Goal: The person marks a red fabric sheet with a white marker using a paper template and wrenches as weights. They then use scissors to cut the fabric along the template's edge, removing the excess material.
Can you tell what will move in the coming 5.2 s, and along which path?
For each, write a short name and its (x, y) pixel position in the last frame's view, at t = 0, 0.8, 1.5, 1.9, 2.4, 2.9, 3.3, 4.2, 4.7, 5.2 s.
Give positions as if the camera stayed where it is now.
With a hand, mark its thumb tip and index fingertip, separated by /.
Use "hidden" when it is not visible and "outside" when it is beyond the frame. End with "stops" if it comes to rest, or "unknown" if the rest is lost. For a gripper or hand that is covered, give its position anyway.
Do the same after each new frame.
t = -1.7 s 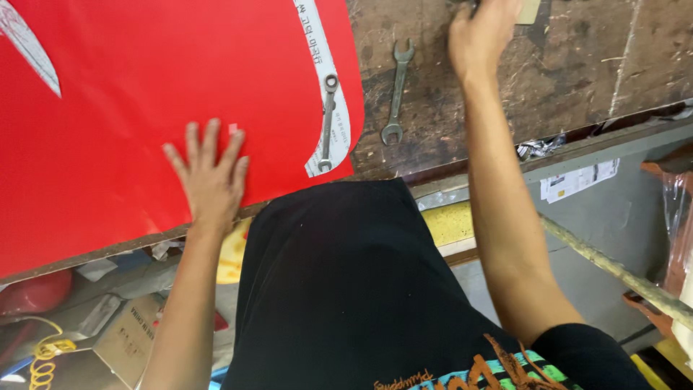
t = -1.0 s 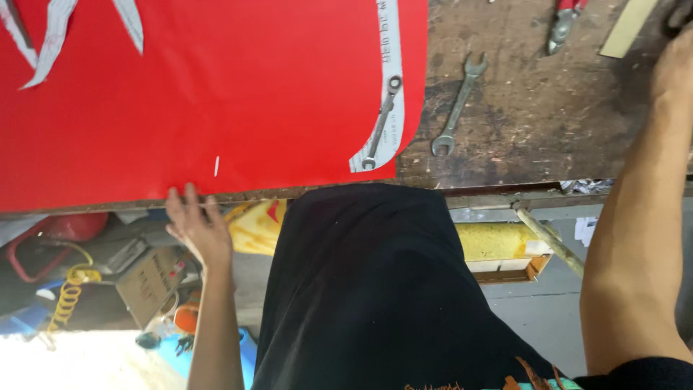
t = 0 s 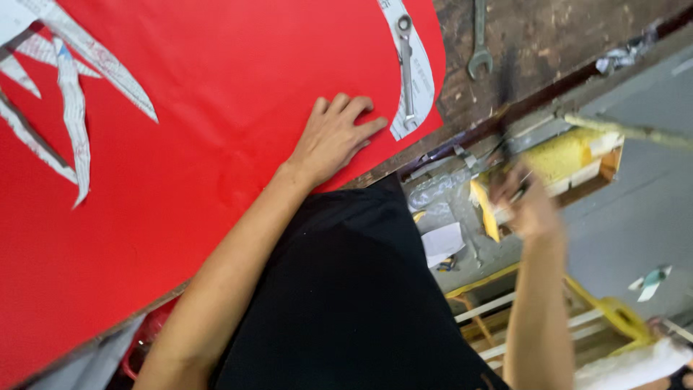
large black scissors: (506, 139) (417, 203) (418, 195) (417, 191) (402, 206) (373, 217) (361, 208) (352, 206) (351, 207) (362, 199)
left hand: (366, 141)/(383, 122) (387, 106)/(396, 75) (384, 114)/(393, 84) (386, 116)/(394, 87) (388, 116)/(397, 77) (396, 114)/(401, 78) (393, 115)/(398, 78) (388, 118)/(396, 76) (388, 117)/(393, 78) (384, 100)/(390, 78)
right hand: (513, 164)/(505, 174) (435, 238)/(422, 223) (430, 241)/(422, 222) (430, 239)/(421, 219) (416, 256)/(394, 238) (364, 255)/(356, 240) (342, 247)/(337, 231) (328, 245)/(323, 228) (327, 242)/(324, 226) (338, 241)/(335, 224)

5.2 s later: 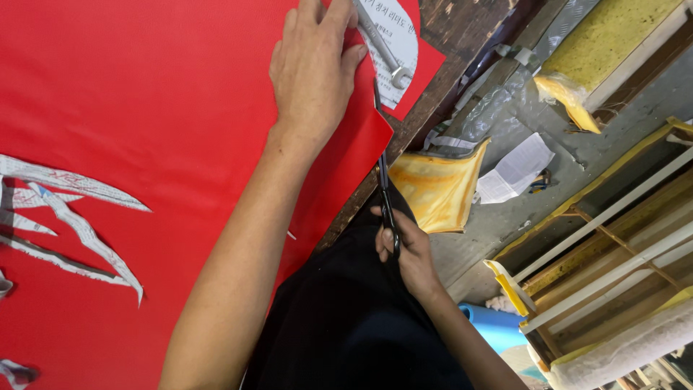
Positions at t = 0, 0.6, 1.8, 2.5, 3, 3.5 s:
large black scissors: (383, 180) (395, 167) (412, 150) (411, 135) (417, 120) (424, 115)
left hand: (357, 51)/(349, 20) outside (332, 5)/outside (336, 9)/outside (334, 11)/outside unknown
right hand: (383, 230)/(375, 211) (402, 218)/(392, 200) (431, 203)/(416, 189) (436, 187)/(420, 178) (448, 174)/(432, 164) (459, 165)/(441, 155)

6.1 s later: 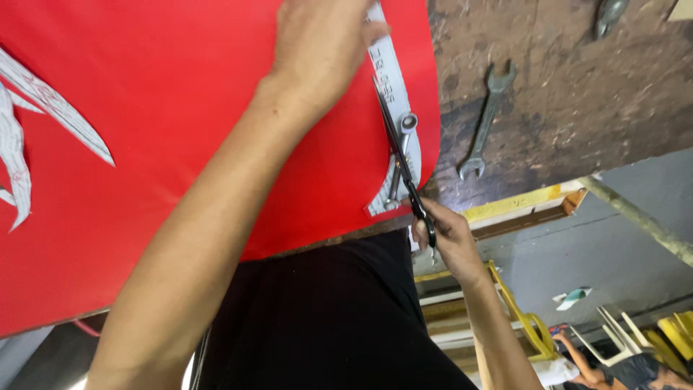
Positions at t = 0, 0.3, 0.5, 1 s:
large black scissors: (403, 168) (403, 158) (404, 153) (402, 141)
left hand: (377, 25)/(363, 4) outside outside outside
right hand: (415, 223)/(407, 200) (416, 216)/(406, 194) (417, 211)/(406, 191) (416, 198)/(405, 179)

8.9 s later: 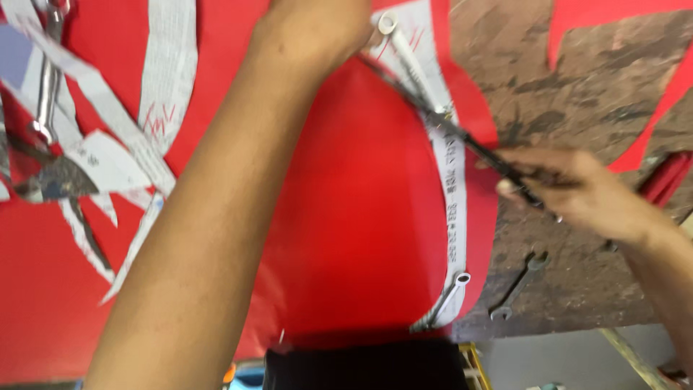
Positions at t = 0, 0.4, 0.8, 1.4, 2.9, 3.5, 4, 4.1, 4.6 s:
large black scissors: (449, 128) (456, 216) (488, 285) (485, 337) (332, 329) (340, 326) stops
large red fabric sheet: (287, 195) (287, 195) (251, 213) (216, 305) (304, 317) stops
left hand: (376, 34)/(353, 14) (350, 41)/(336, 16) (400, 312)/(400, 277) (316, 270)/(297, 250) (403, 303)/(413, 305) stops
right hand: (518, 189)/(488, 160) (503, 281)/(487, 254) (498, 349)/(477, 321) (467, 382)/(449, 351) (298, 360)/(293, 330) (304, 353)/(299, 324) (305, 350)/(302, 322) stops

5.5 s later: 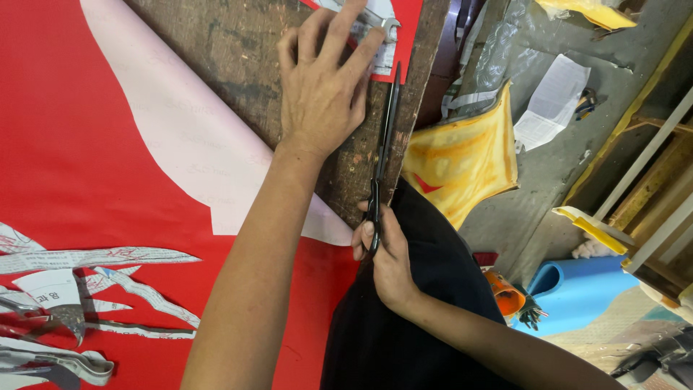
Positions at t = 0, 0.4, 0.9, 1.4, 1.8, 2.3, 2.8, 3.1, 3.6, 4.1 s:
large black scissors: (380, 160) (381, 161) (385, 159) (388, 151) (395, 148) (398, 141) (405, 134) (409, 129) (417, 119) (425, 104)
right hand: (367, 221)/(357, 208) (367, 220)/(358, 207) (372, 219)/(362, 206) (377, 212)/(367, 198) (387, 208)/(377, 194) (391, 202)/(382, 189) (404, 199)/(395, 183) (411, 193)/(402, 177) (424, 185)/(413, 169) (442, 171)/(430, 156)

